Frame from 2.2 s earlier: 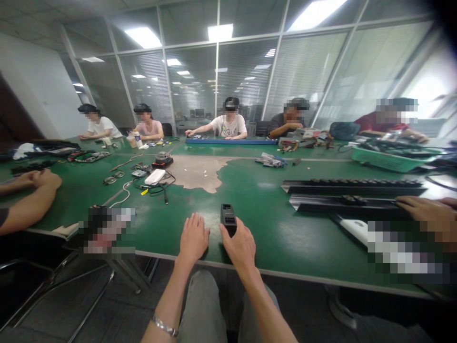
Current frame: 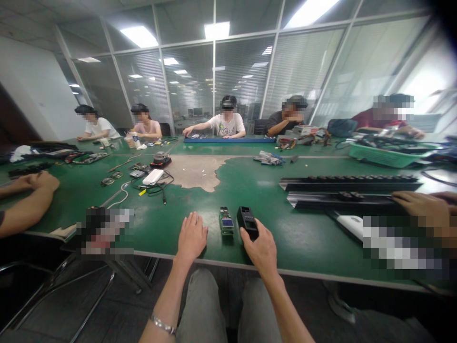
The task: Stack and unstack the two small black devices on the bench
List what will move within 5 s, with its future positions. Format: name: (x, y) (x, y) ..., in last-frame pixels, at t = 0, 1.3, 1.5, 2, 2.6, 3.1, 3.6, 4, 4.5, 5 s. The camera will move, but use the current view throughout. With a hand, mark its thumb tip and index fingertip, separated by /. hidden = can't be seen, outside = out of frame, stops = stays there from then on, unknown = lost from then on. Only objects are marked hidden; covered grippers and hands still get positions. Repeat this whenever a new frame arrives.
black plastic device casing: (248, 222) (224, 219) (225, 221) (225, 220) (225, 221) (225, 214) (242, 219) (244, 221) (244, 221) (242, 216)
right hand: (245, 229)/(254, 219) (222, 226)/(233, 214) (220, 228)/(234, 213) (221, 227)/(234, 214) (220, 228)/(235, 216) (221, 221)/(233, 210) (239, 225)/(250, 216) (239, 229)/(255, 218) (242, 230)/(252, 220) (238, 223)/(249, 214)

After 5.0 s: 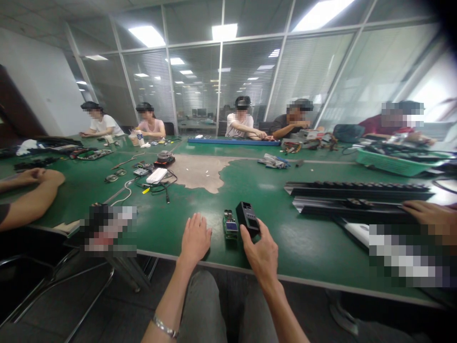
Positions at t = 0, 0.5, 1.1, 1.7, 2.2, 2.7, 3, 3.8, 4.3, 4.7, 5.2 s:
black plastic device casing: (248, 219) (232, 217) (230, 224) (231, 224) (230, 223) (231, 223) (232, 223) (252, 222) stops
right hand: (245, 227)/(256, 218) (228, 223)/(239, 214) (226, 231)/(240, 219) (225, 232)/(239, 219) (226, 231)/(237, 220) (225, 232)/(236, 221) (225, 231)/(237, 220) (247, 229)/(257, 219) (247, 235)/(256, 225) (248, 234)/(260, 224) (249, 232)/(259, 224)

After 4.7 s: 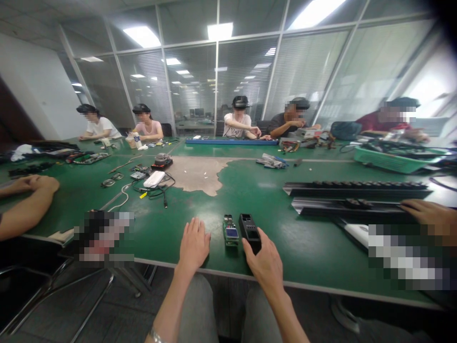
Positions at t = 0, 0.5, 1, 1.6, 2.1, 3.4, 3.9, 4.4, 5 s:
black plastic device casing: (250, 231) (250, 230) (235, 221) (230, 229) (230, 228) (247, 225) stops
right hand: (246, 240)/(259, 228) (247, 238)/(258, 228) (230, 228)/(242, 218) (227, 237)/(239, 226) (224, 236)/(241, 223) (243, 232)/(257, 222) (243, 237)/(256, 225) stops

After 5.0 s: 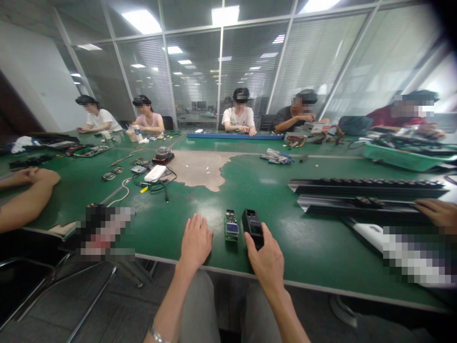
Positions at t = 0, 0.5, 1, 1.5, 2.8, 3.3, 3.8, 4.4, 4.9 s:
black plastic device casing: (253, 227) (238, 217) (231, 220) (230, 226) (231, 223) (231, 224) (241, 212) (254, 225) (254, 226)
right hand: (249, 234)/(264, 223) (233, 224)/(250, 211) (226, 228)/(241, 216) (224, 235)/(241, 220) (223, 232)/(239, 217) (225, 232)/(238, 219) (236, 223)/(253, 209) (250, 232)/(264, 220) (247, 233)/(265, 219)

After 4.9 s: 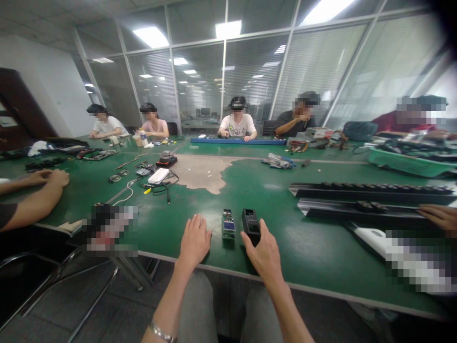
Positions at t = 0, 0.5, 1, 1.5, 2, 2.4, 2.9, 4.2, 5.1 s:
black plastic device casing: (251, 226) (250, 225) (251, 226) (242, 217) (225, 218) (226, 219) (228, 224) stops
right hand: (244, 233)/(262, 220) (246, 233)/(261, 218) (247, 233)/(262, 221) (239, 225)/(255, 213) (220, 224)/(235, 212) (221, 226)/(236, 214) (219, 232)/(242, 217) (222, 230)/(240, 215) (224, 230)/(239, 220)

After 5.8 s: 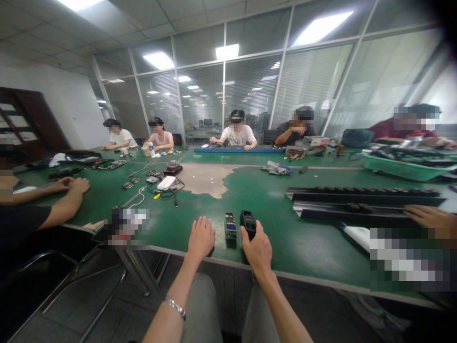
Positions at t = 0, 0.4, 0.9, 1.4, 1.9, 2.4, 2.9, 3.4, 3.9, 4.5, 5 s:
black plastic device casing: (248, 224) (247, 226) (246, 226) (246, 224) (248, 223) (228, 217) (227, 223) (228, 223) (227, 220) (228, 214) (246, 218)
right hand: (244, 228)/(257, 221) (242, 231)/(257, 222) (243, 231)/(255, 220) (243, 231)/(254, 220) (245, 227)/(258, 219) (225, 221)/(236, 211) (223, 229)/(235, 218) (224, 228)/(234, 217) (221, 225)/(235, 214) (223, 219)/(237, 209) (241, 222)/(254, 212)

